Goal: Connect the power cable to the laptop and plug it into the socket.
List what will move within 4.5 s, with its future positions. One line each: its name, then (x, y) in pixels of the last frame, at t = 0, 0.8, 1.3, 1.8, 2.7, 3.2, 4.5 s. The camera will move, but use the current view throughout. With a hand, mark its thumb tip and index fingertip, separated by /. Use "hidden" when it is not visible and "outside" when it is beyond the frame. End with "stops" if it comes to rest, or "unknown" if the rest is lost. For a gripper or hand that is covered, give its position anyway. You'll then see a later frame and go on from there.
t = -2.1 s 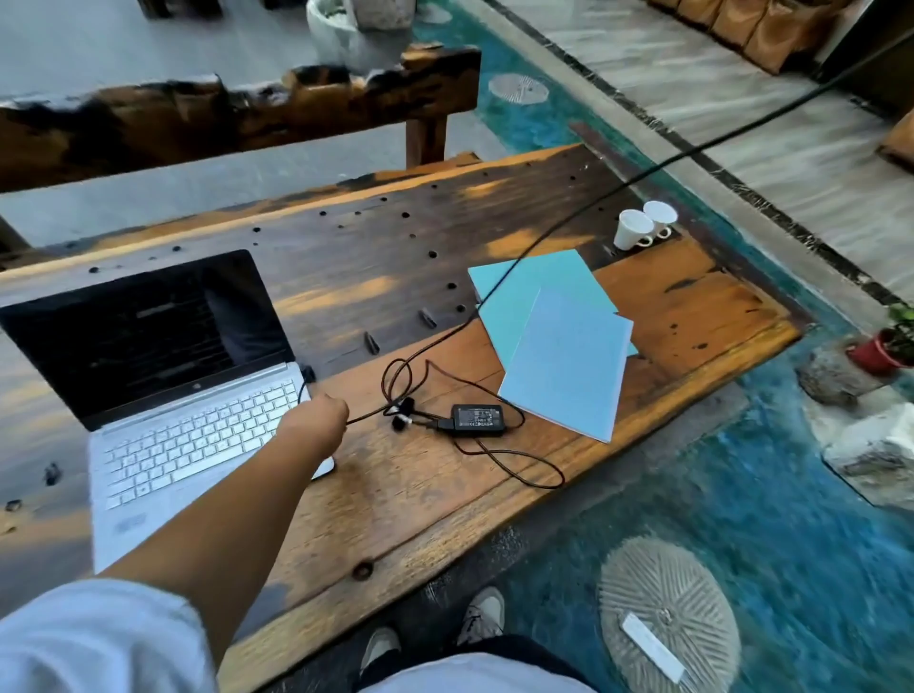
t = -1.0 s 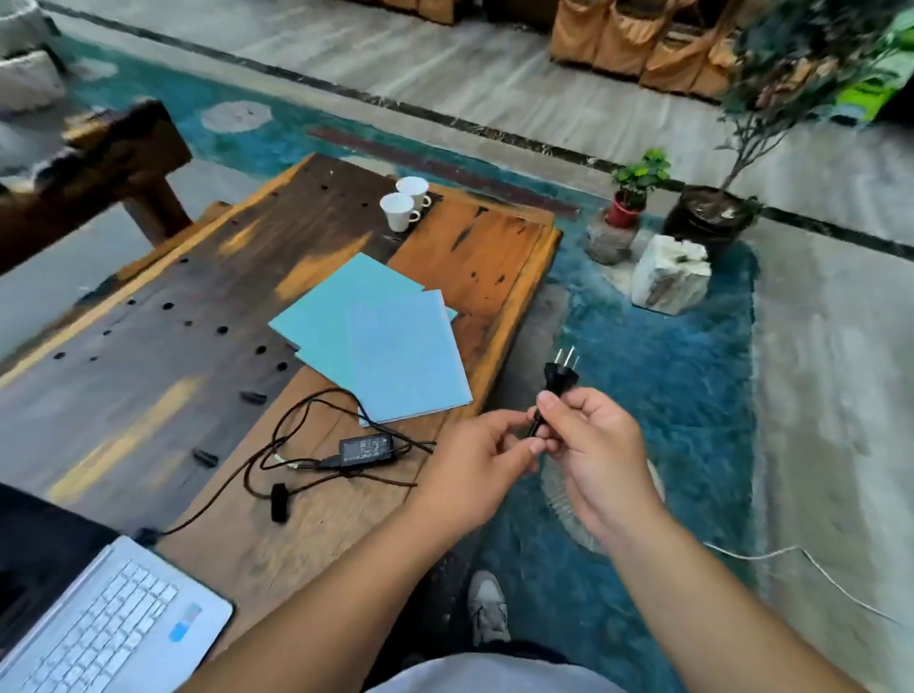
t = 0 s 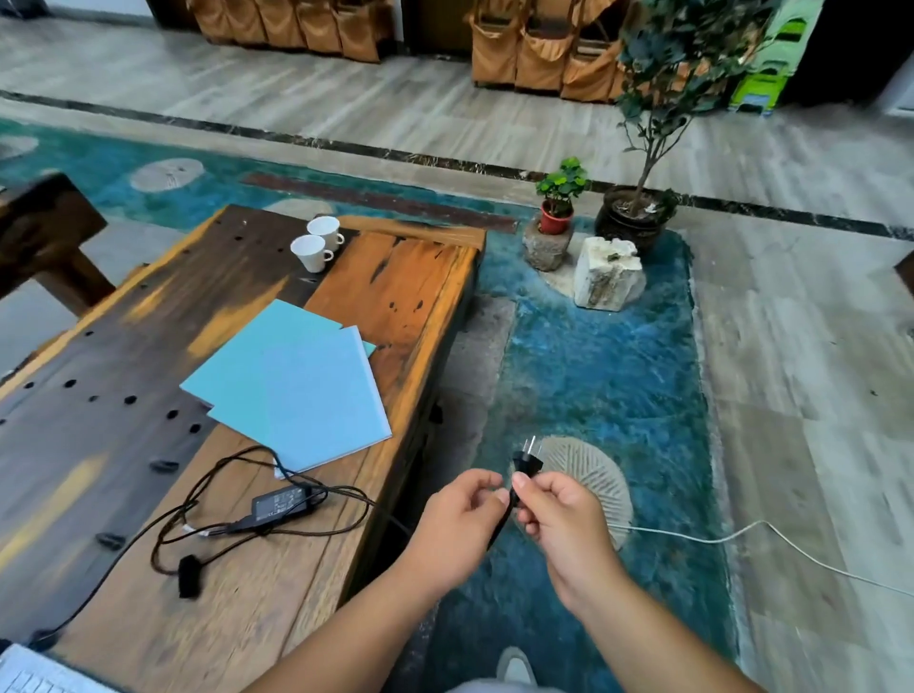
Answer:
black laptop power cable with plug: (526, 463) (571, 476) (535, 498) (501, 505) (515, 510) (512, 510) (516, 519)
white power strip: (573, 522) (573, 522) (573, 522) (569, 525) (538, 511) (540, 513) (533, 537)
left hand: (506, 491)/(510, 492) (581, 469)/(581, 480) (537, 494)/(535, 500) (503, 502)/(502, 507) (517, 506)/(517, 512) (515, 505)/(514, 510) (500, 533)/(501, 533)
right hand: (512, 478)/(515, 497) (573, 494)/(570, 490) (563, 509)/(565, 509) (564, 537)/(561, 518) (523, 519)/(534, 499) (534, 519)/(533, 502) (523, 545)/(524, 526)

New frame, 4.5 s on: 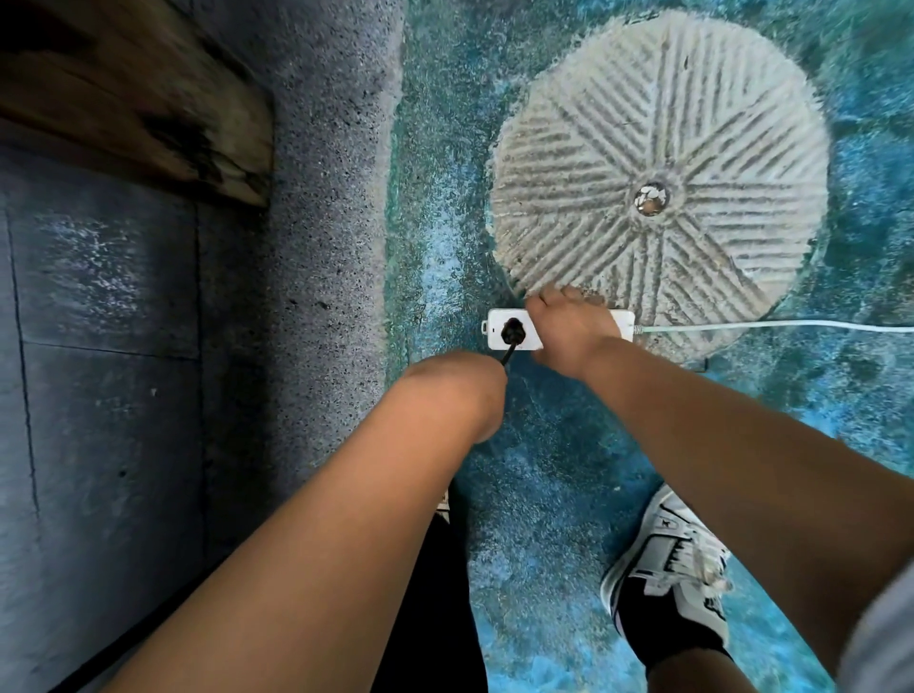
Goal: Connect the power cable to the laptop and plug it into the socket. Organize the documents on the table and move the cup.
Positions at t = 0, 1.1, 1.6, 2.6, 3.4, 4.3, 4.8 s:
white power strip: (560, 329) (565, 370) (565, 370) (565, 370) hidden hidden hidden

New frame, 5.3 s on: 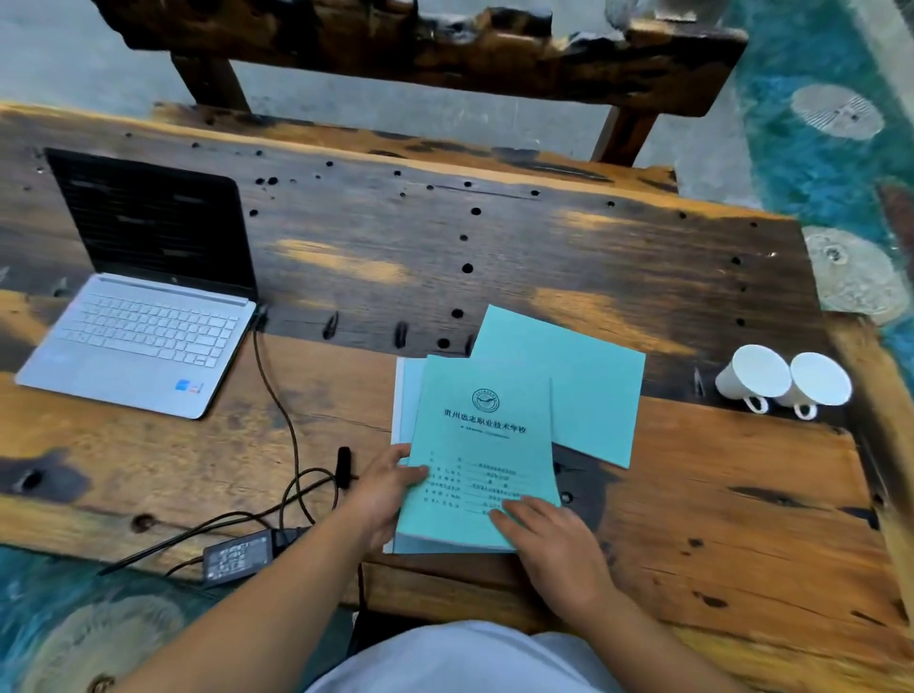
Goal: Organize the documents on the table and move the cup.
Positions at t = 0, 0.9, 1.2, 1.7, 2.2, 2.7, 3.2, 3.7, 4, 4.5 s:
green booklet: (564, 383) (563, 378) (566, 371) (462, 426) (462, 459) (481, 437) (509, 459) (520, 471) (510, 473) (499, 458)
left hand: (427, 465)/(431, 457) (440, 519)/(429, 445) (441, 520)/(429, 446) (393, 415)/(426, 434) (417, 459)/(403, 454) (451, 460)/(443, 426) (436, 476)/(435, 439) (465, 459)/(467, 452) (475, 460)/(472, 459) (535, 453)/(490, 408)
right hand: (518, 542)/(495, 522) (607, 419)/(616, 417) (619, 406)/(616, 405) (516, 507)/(500, 490) (502, 479)/(515, 462) (521, 449)/(531, 423) (548, 492)/(555, 454) (564, 479)/(575, 461) (553, 480)/(552, 464) (673, 501)/(684, 475)

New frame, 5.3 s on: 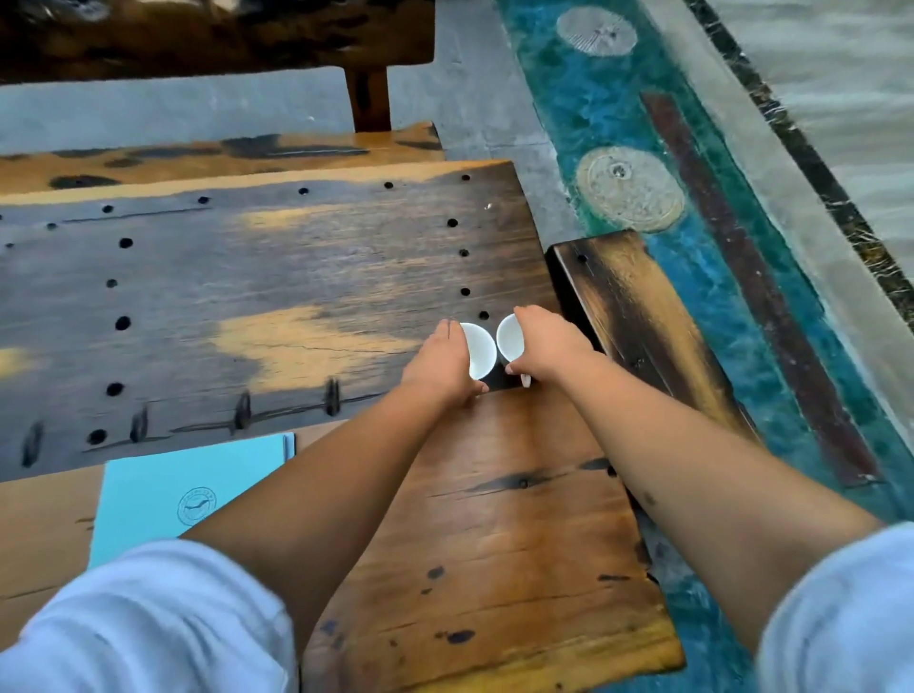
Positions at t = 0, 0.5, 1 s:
white cup: (473, 353) (475, 420) (518, 574)
white cup: (517, 340) (520, 413) (573, 565)
left hand: (483, 390)/(452, 327) (478, 455)/(457, 401) (520, 619)/(495, 538)
right hand: (506, 375)/(519, 322) (511, 454)/(521, 398) (567, 617)/(562, 525)

